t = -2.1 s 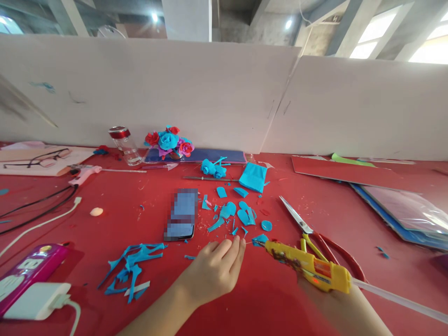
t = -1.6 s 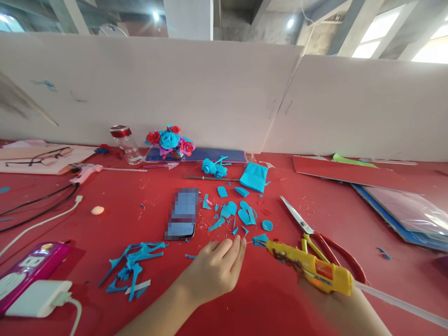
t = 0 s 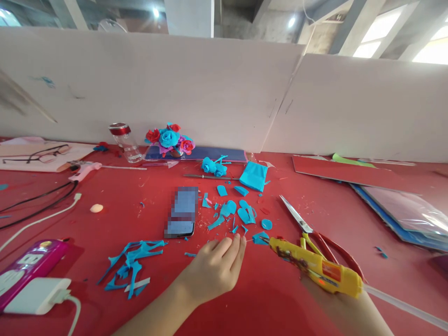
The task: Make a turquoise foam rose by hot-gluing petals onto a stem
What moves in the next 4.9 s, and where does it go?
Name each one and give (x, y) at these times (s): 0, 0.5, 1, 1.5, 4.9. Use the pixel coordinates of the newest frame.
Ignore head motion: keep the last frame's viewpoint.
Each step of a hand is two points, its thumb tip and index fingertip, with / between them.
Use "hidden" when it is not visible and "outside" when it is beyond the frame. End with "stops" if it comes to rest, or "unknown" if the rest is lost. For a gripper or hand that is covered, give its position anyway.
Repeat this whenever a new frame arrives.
yellow hot glue gun: (321, 267) (316, 266) (317, 265) (323, 270) (361, 231)
turquoise foam rose on a thin stem: (260, 239) (260, 240) (260, 240) (260, 239) (248, 227)
left hand: (232, 251)/(245, 241) (234, 251)/(245, 242) (234, 251)/(245, 241) (232, 249)/(245, 240) (218, 245)/(234, 232)
right hand: (302, 270)/(302, 274) (303, 272)/(305, 281) (304, 273)/(302, 280) (305, 274)/(300, 270) (241, 201)/(241, 200)

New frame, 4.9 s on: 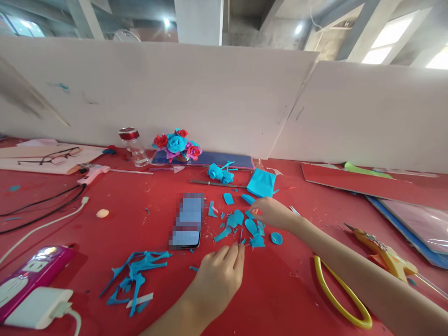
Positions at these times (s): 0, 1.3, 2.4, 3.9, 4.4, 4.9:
turquoise foam rose on a thin stem: (258, 242) (270, 260) stops
left hand: (226, 260)/(243, 246) (243, 268)/(254, 258) (246, 268)/(257, 262) (246, 267)/(256, 258) (245, 267)/(256, 258) (243, 270)/(256, 259)
right hand: (248, 211)/(248, 209) (282, 245)/(272, 246) (281, 261)/(268, 263) (283, 263)/(267, 266) (273, 258)/(266, 253) (270, 262)/(264, 259)

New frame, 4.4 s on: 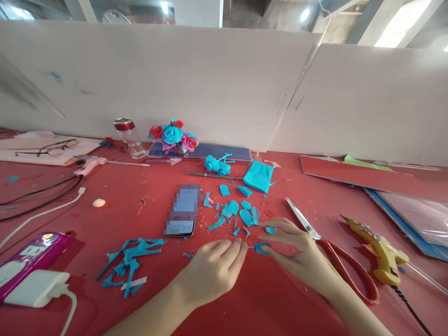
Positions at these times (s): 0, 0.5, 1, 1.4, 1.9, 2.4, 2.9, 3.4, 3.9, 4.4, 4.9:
turquoise foam rose on a thin stem: (262, 248) (261, 248) (262, 250) (264, 247) (260, 238) (260, 249) (250, 245) (251, 242) (247, 241) (237, 207) (226, 202)
left hand: (235, 253)/(247, 245) (234, 257)/(247, 247) (234, 257)/(247, 247) (235, 253)/(247, 246) (241, 237)/(247, 235) (241, 238)/(251, 241) (237, 236)/(248, 237) (239, 236)/(251, 239) (237, 234)/(244, 244) (223, 221)/(228, 225) (215, 217)/(220, 223)
right hand: (264, 245)/(257, 240) (261, 249)/(255, 246) (263, 249)/(252, 247) (276, 240)/(266, 239) (295, 217)/(290, 218) (276, 251)/(271, 248) (310, 215)/(307, 230) (298, 271)/(289, 286) (294, 212)/(297, 221) (279, 220)/(274, 215) (265, 219)/(261, 227)

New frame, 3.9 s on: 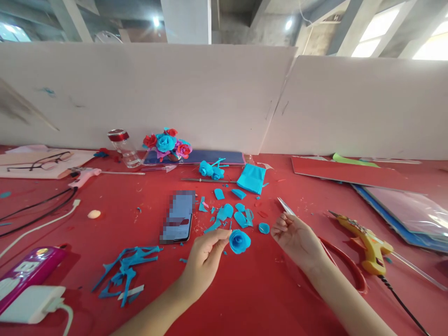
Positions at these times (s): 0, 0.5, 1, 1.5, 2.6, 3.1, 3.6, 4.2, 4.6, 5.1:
yellow hot glue gun: (368, 241) (368, 241) (368, 241) (368, 241) hidden hidden (363, 241) (346, 273) (314, 264) (308, 262)
turquoise foam rose on a thin stem: (239, 242) (229, 209) (218, 205) (215, 201) (221, 207) (236, 214) (236, 224) (238, 222) (242, 219) (244, 221)
turquoise foam petal: (222, 215) (222, 215) (222, 215) (222, 216) (263, 261) stops
left hand: (230, 236)/(237, 245) (216, 224)/(222, 228) (208, 220)/(214, 226) (206, 218)/(212, 224) (212, 219)/(217, 221) (220, 224)/(224, 225) (221, 226)/(227, 232) (226, 231)/(231, 241) (231, 235)/(236, 241) (231, 235)/(237, 242)
right hand: (284, 212)/(287, 220) (271, 220)/(266, 215) (258, 220)/(256, 228) (229, 221)/(225, 219) unknown

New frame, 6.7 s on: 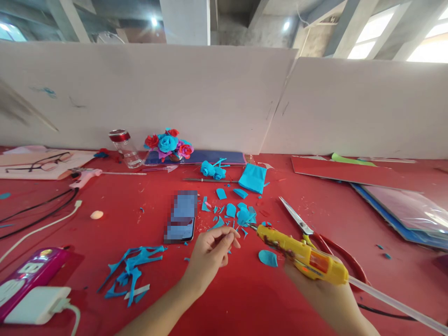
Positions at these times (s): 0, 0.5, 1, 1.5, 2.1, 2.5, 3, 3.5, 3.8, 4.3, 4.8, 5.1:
yellow hot glue gun: (308, 256) (360, 226) (358, 230) (356, 235) stops
turquoise foam petal: (267, 258) (267, 258) (267, 258) (273, 262) (265, 236) (249, 220) stops
right hand: (283, 254)/(276, 251) (335, 231)/(337, 239) unknown

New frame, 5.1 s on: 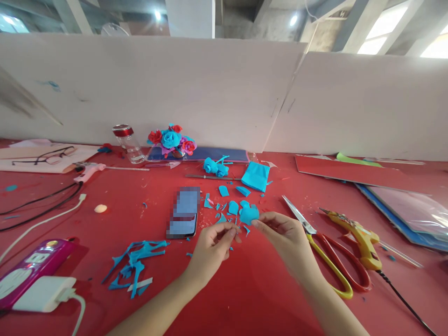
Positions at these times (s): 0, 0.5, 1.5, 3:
left hand: (239, 228)/(241, 238) (239, 229)/(242, 238) (241, 230)/(246, 237) (232, 236)/(241, 233)

